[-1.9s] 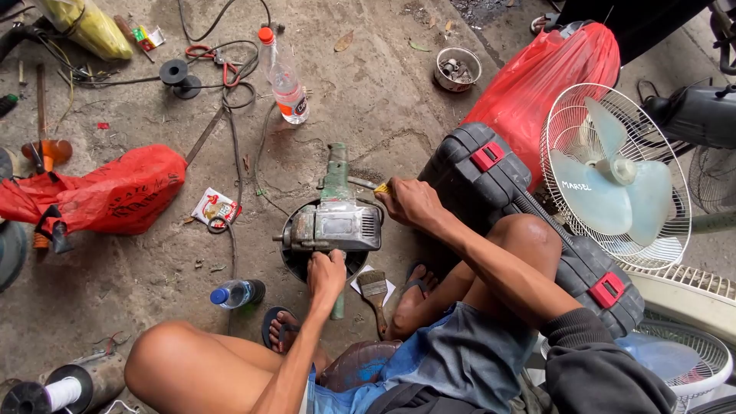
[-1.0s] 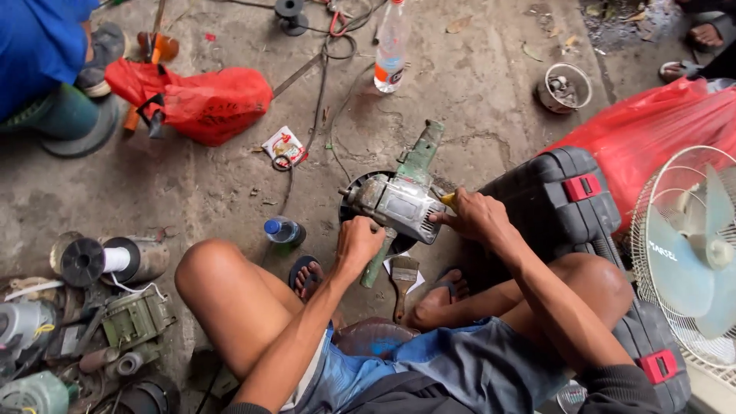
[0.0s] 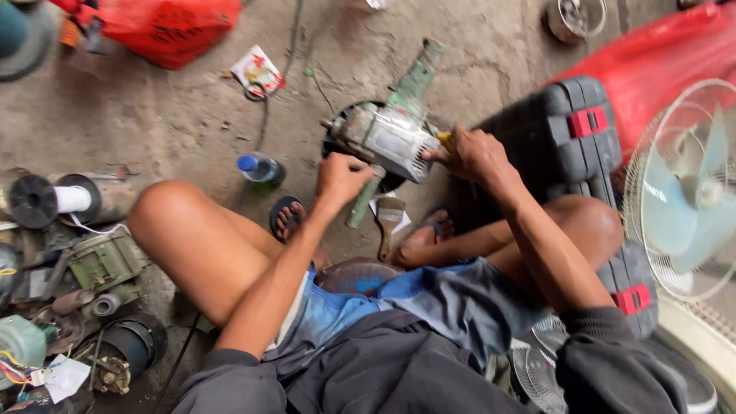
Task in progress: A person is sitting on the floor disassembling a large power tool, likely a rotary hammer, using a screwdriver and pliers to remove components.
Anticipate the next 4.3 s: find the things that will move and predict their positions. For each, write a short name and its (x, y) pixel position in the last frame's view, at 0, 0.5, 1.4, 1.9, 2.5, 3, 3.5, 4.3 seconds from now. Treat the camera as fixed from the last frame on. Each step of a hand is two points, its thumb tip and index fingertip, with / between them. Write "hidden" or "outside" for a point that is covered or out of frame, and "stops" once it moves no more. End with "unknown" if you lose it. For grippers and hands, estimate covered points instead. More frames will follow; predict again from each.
left hand: (368, 171)/(367, 169) (361, 171)/(361, 173) (360, 170)/(359, 175) (369, 169)/(360, 167) (350, 163)/(353, 171) (368, 164)/(364, 162) (366, 167)/(361, 167) (371, 176)/(362, 170)

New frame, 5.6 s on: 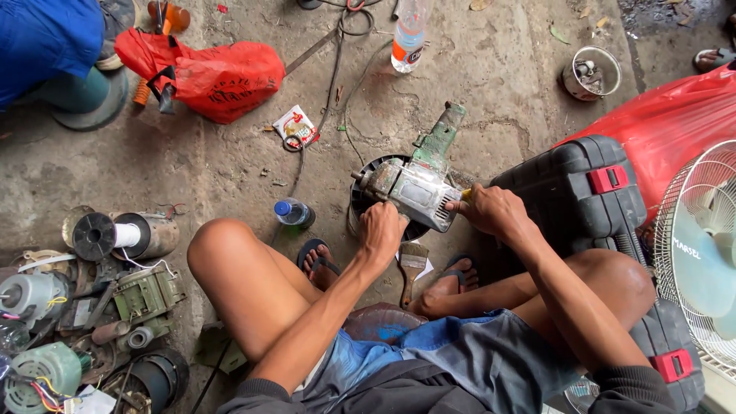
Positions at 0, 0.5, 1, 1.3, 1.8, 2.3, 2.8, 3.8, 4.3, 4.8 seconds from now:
left hand: (396, 220)/(395, 223) (394, 215)/(392, 214) (394, 219)/(388, 223) (400, 216)/(389, 219) (396, 220)/(391, 215) (395, 219)/(394, 215) (384, 210)/(379, 212) (393, 218)/(391, 215) stops
right hand: (444, 204)/(479, 202) (445, 205)/(478, 207) (446, 205)/(480, 207) (446, 206)/(480, 206) (446, 205)/(479, 209) (444, 205)/(476, 208) (439, 202)/(475, 205) (442, 200)/(475, 212) (441, 201)/(476, 216) (444, 203)/(477, 218)

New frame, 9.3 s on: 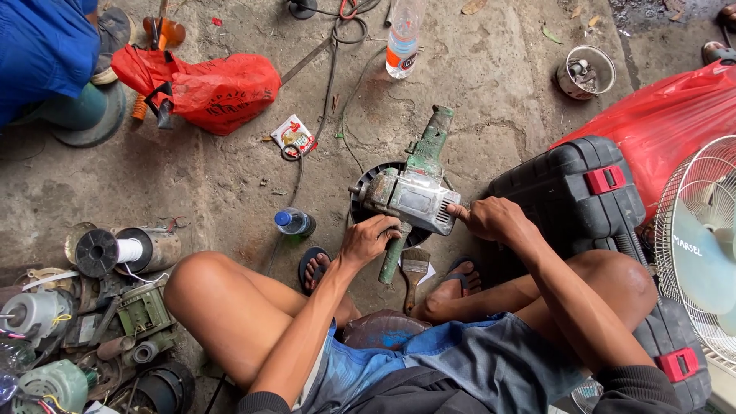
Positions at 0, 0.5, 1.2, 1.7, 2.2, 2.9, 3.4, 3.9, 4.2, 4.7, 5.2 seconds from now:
green and silver power drill: (413, 198) (414, 195) (415, 195) (417, 196) (417, 195) (416, 195) (426, 197) (427, 181) (427, 185) (436, 187) (437, 195)
yellow-handled hand tool: hidden hidden hidden hidden hidden hidden hidden hidden (476, 206) (486, 210) (491, 217)
left hand: (401, 232)/(398, 225) (402, 229)/(401, 225) (386, 222)/(401, 225) (386, 223)/(403, 225) (399, 228)/(407, 228) (403, 224)/(403, 223) (404, 231)/(409, 227) (398, 210)/(396, 216) (398, 220)/(395, 219) (415, 223)/(413, 238) (415, 228)/(404, 249)
right hand: (447, 206)/(481, 228) (449, 203)/(482, 228) (451, 205)/(482, 230) (450, 206)/(483, 232) (453, 200)/(483, 227) (454, 200)/(485, 227) (465, 202)/(496, 228) (465, 185)/(484, 205) (468, 188)/(485, 196) (476, 191)/(501, 205) (480, 200)/(511, 217)

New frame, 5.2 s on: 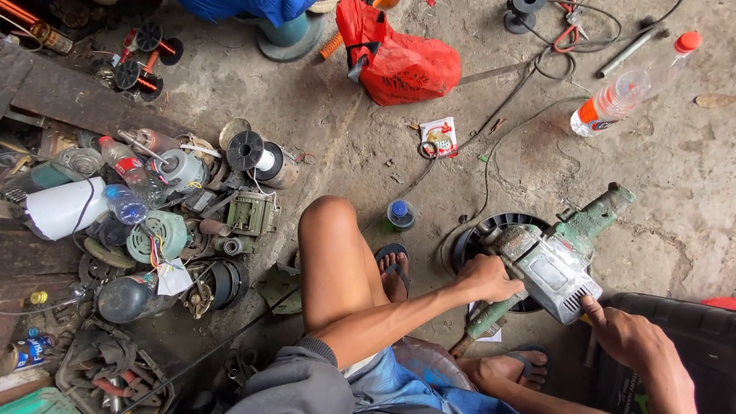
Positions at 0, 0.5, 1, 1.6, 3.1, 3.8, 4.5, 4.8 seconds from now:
left hand: (515, 285)/(491, 295) (521, 285)/(497, 294) (523, 279)/(502, 289) (516, 272)/(504, 283) (524, 284)/(498, 283) (520, 276)/(508, 282) (521, 276)/(499, 282) (519, 278)/(498, 285)
right hand: (591, 300)/(608, 335) (593, 297)/(607, 332) (595, 291)/(614, 327) (592, 288)/(604, 316) (593, 290)/(608, 327) (595, 289)/(609, 324) (592, 290)/(606, 328) (593, 291)/(607, 331)

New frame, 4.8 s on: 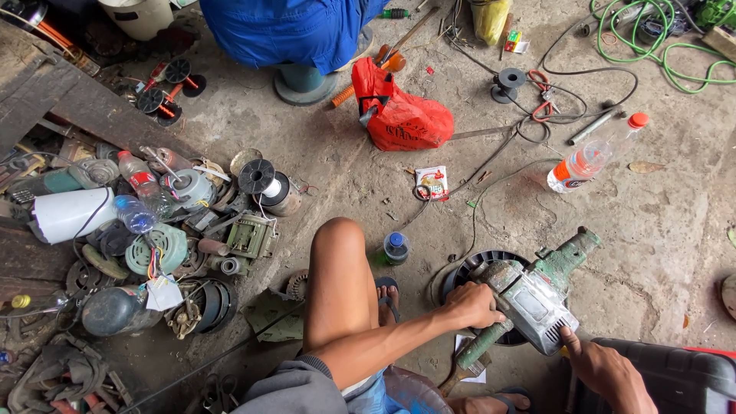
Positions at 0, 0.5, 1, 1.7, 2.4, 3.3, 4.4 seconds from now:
green and silver power drill: (532, 301) (531, 301) (533, 300) (527, 300) (529, 297) (522, 300) (510, 298)
left hand: (501, 317)/(481, 324) (498, 316)/(486, 323) (495, 311)/(490, 323) (494, 315)/(488, 318) (500, 328)/(481, 326) (475, 313)/(470, 321) (478, 310)/(469, 321)
right hand: (568, 332)/(584, 373) (566, 328)/(583, 373) (567, 329)/(583, 372) (562, 327)/(581, 371) (563, 326)/(579, 373) (555, 334)/(560, 373) (542, 329)/(548, 369)

